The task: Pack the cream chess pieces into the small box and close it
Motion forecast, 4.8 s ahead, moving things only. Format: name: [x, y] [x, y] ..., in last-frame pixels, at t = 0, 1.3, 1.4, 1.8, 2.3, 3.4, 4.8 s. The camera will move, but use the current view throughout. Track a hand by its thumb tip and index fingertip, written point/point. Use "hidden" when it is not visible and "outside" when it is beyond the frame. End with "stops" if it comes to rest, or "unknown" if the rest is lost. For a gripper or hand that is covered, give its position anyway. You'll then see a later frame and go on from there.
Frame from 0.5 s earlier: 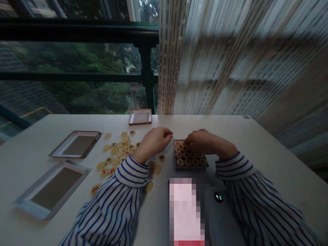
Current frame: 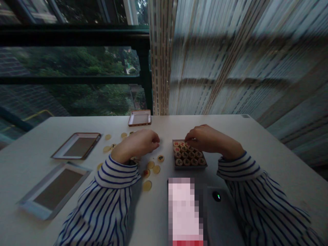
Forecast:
cream chess piece with dark character: [160, 159] [161, 159] [161, 159] [161, 156] [164, 142] [171, 131] [174, 134]
left hand: [158, 145]/[158, 145] [161, 162]/[160, 157] [160, 162]/[159, 158] [161, 158]/[160, 155] [165, 144]/[164, 141] [173, 136]/[172, 132] [173, 132]/[173, 132]
right hand: [189, 141]/[188, 144] [177, 148]/[176, 148] [177, 148]/[176, 148] [177, 146]/[178, 148] [178, 142]/[176, 143] [176, 133]/[174, 131] [176, 138]/[173, 132]

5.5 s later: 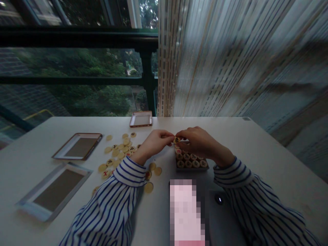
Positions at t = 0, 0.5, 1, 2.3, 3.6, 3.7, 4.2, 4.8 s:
cream chess piece with dark character: [177, 140] [179, 142] [180, 146] [180, 147] [180, 148] [180, 148] hidden hidden
left hand: [176, 138]/[177, 140] [174, 140]/[176, 141] [173, 140]/[174, 141] [173, 140]/[174, 141] [173, 140]/[174, 142] [173, 140]/[174, 142] [172, 138]/[173, 139] [168, 126]/[169, 127]
right hand: [177, 143]/[176, 139] [179, 145]/[177, 142] [180, 149]/[178, 145] [181, 148]/[181, 148] [182, 149]/[179, 149] [182, 149]/[179, 148] [184, 147]/[180, 145] [190, 136]/[185, 134]

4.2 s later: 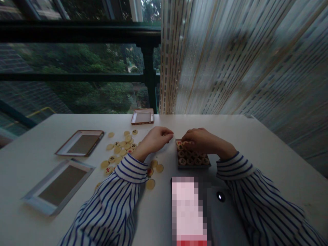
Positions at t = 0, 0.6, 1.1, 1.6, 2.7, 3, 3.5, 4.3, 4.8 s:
left hand: [174, 135]/[174, 136] [170, 124]/[171, 125] [167, 127]/[167, 126] [135, 135]/[137, 135] [148, 141]/[148, 135] [149, 143]/[149, 137] [149, 143]/[150, 141] [149, 131]/[149, 126] [155, 131]/[154, 125]
right hand: [185, 144]/[182, 143] [192, 134]/[187, 131] [196, 152]/[190, 150] [195, 154]/[190, 148] [158, 138]/[156, 138] [159, 140]/[155, 140] [162, 140]/[158, 140] [166, 136]/[161, 134] [177, 132]/[170, 129]

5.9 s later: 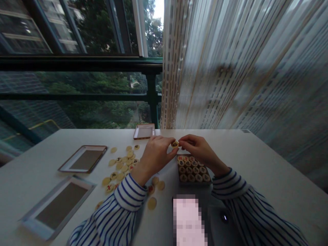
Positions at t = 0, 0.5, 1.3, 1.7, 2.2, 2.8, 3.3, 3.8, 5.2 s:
cream chess piece with dark character: [175, 143] [176, 145] [177, 144] [176, 145] [178, 144] [176, 144] [176, 144] [177, 147] [183, 156]
right hand: [179, 143]/[178, 143] [178, 145]/[178, 143] [179, 143]/[179, 141] [179, 143]/[179, 143] [179, 142]/[180, 141] [179, 146]/[176, 141] [178, 149]/[175, 142] [178, 151]/[176, 144] [183, 157]/[182, 156]

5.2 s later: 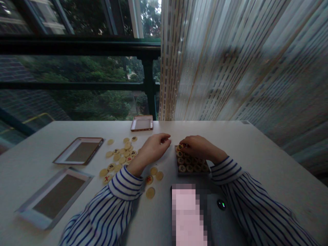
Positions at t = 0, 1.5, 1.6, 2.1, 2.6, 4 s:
left hand: [171, 140]/[171, 136] [172, 141]/[172, 138] [172, 141]/[172, 138] [171, 141]/[172, 138] [171, 141]/[172, 139] [165, 132]/[166, 129]
right hand: [182, 148]/[181, 147] [183, 148]/[179, 148] [183, 148]/[179, 148] [182, 148]/[180, 149] [182, 148]/[179, 149] [189, 136]/[183, 133]

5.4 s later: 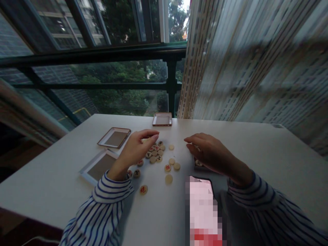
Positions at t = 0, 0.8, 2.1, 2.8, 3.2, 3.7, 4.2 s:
cream chess piece with black cross-like character: [159, 159] [159, 157] [159, 155] [162, 150] [174, 145] [192, 138] [204, 132]
left hand: [159, 136]/[160, 135] [159, 160]/[160, 154] [160, 158]/[161, 150] [162, 153]/[163, 146] [174, 148]/[174, 142] [193, 142]/[191, 134] [206, 137]/[203, 130]
right hand: [189, 146]/[185, 142] [180, 161]/[175, 156] [180, 165]/[174, 159] [185, 157]/[179, 152] [192, 145]/[187, 145] [201, 138]/[196, 139] [208, 132]/[204, 132]

